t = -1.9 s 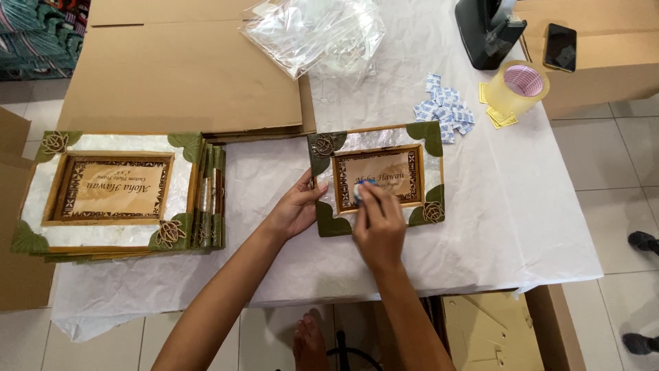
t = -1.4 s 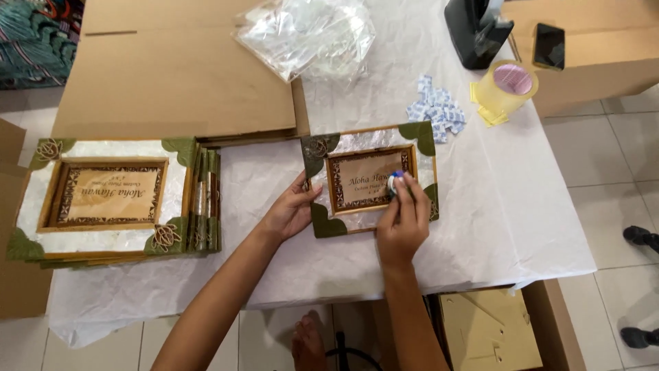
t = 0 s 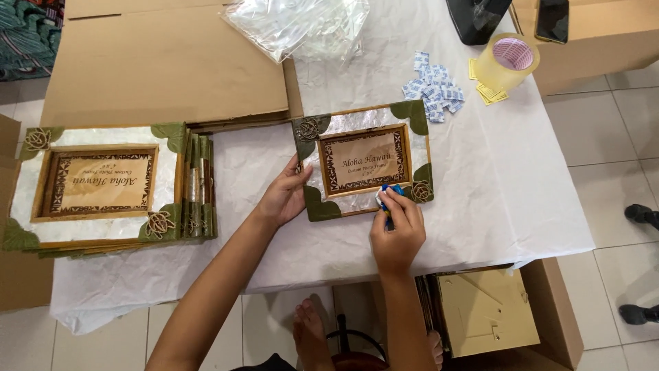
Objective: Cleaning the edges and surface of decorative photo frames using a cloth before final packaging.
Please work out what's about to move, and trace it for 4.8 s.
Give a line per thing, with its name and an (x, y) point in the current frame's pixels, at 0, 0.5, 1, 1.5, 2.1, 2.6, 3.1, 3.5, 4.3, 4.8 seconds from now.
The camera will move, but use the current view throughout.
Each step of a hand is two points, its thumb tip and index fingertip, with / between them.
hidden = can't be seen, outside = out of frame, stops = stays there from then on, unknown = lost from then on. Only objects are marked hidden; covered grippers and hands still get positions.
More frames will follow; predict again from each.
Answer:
small multicolored cloth: (388, 196) (333, 201) (357, 203) (326, 206) (327, 201) (307, 184) (297, 189) (310, 182) (319, 169) (313, 170)
right hand: (384, 206)/(379, 193) (330, 216)/(317, 210) (356, 216)/(348, 203) (325, 216)/(311, 212) (325, 214)/(313, 208) (306, 195)/(294, 190) (303, 194)/(289, 191) (317, 190)/(302, 184) (317, 188)/(313, 166) (300, 189)/(304, 157)

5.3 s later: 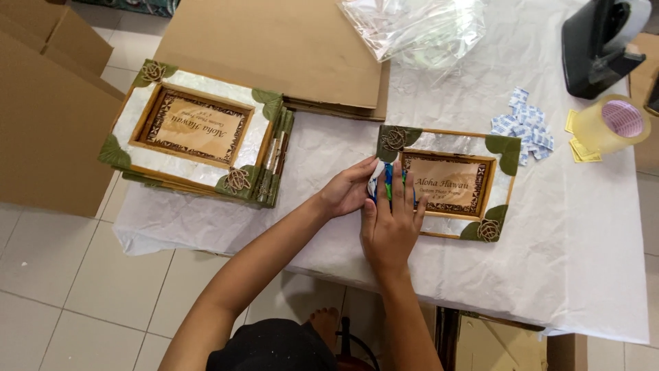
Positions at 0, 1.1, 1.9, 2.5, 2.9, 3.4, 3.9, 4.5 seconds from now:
small multicolored cloth: (389, 182) (392, 178) (395, 154) (390, 181) (396, 168) (389, 165) (395, 190) (397, 208)
left hand: (378, 161)/(392, 151) (370, 163)/(383, 157) (381, 171)/(389, 148) (370, 166)/(377, 146) (373, 165)/(382, 145) (369, 170)/(375, 150) (372, 161)/(380, 142) (379, 162)/(389, 142)
right hand: (366, 200)/(379, 172) (375, 191)/(378, 171) (376, 169)/(381, 144) (382, 197)/(377, 181) (401, 175)/(410, 168) (392, 177)/(388, 166) (401, 202)/(388, 192) (408, 204)/(395, 199)

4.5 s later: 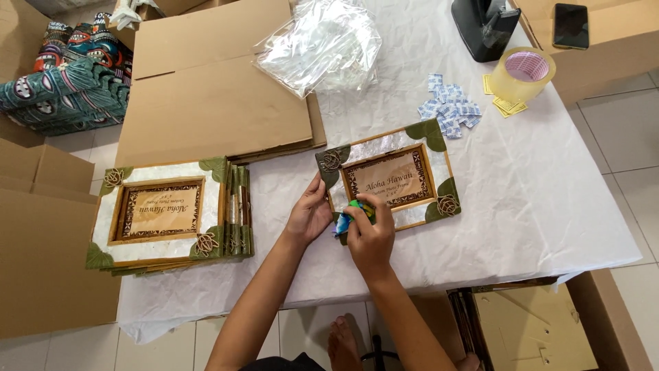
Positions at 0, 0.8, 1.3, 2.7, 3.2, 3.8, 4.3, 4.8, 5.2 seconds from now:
left hand: (327, 183)/(330, 162) (326, 183)/(329, 163) (325, 183)/(329, 164) (325, 182)/(329, 162) (325, 182)/(329, 162) (331, 188)/(334, 165) (331, 189)/(332, 163) (332, 195)/(332, 163) (333, 195)/(333, 163)

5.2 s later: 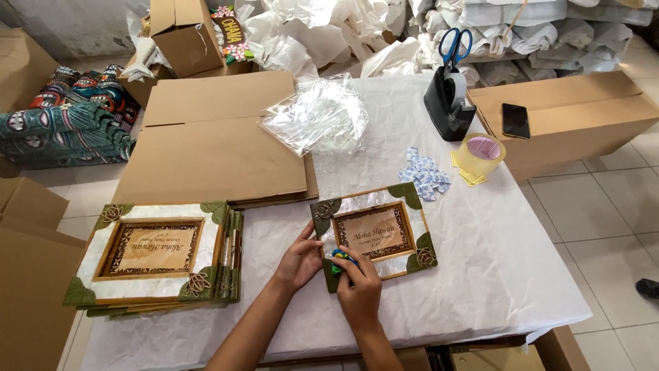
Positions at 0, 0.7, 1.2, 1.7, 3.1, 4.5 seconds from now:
small multicolored cloth: (341, 260) (326, 236) (331, 230) (343, 225) (366, 211) (381, 207)
right hand: (347, 268)/(334, 257) (325, 249)/(314, 240) (336, 237)/(328, 221) (349, 229)/(341, 216) (375, 214)/(364, 201) (385, 214)/(378, 199)

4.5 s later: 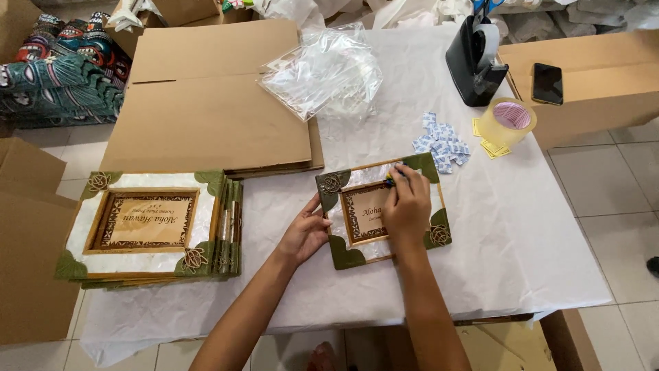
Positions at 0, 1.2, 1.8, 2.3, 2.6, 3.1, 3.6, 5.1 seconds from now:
small multicolored cloth: (392, 179) (378, 171) (352, 191) (409, 170) (364, 181) (363, 184) (376, 175) (421, 170)
right hand: (397, 187)/(390, 171) (374, 186)/(371, 169) (356, 202)/(341, 190) (403, 191)/(401, 168) (365, 198)/(352, 182) (359, 199)/(356, 185) (376, 194)/(364, 177) (422, 187)/(418, 168)

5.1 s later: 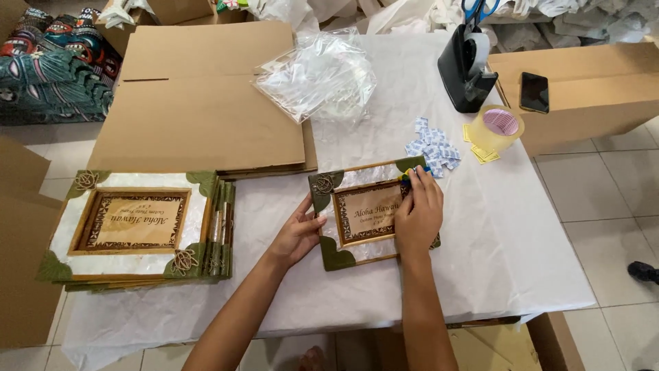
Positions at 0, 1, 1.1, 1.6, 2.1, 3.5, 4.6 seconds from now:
small multicolored cloth: (414, 174) (409, 231) (397, 231) (369, 233) (367, 228) (425, 222) (437, 214)
right hand: (415, 190)/(411, 172) (412, 241)/(400, 230) (408, 242)/(393, 231) (369, 247)/(359, 236) (375, 239)/(366, 226) (444, 214)/(429, 198) (455, 208)/(442, 190)

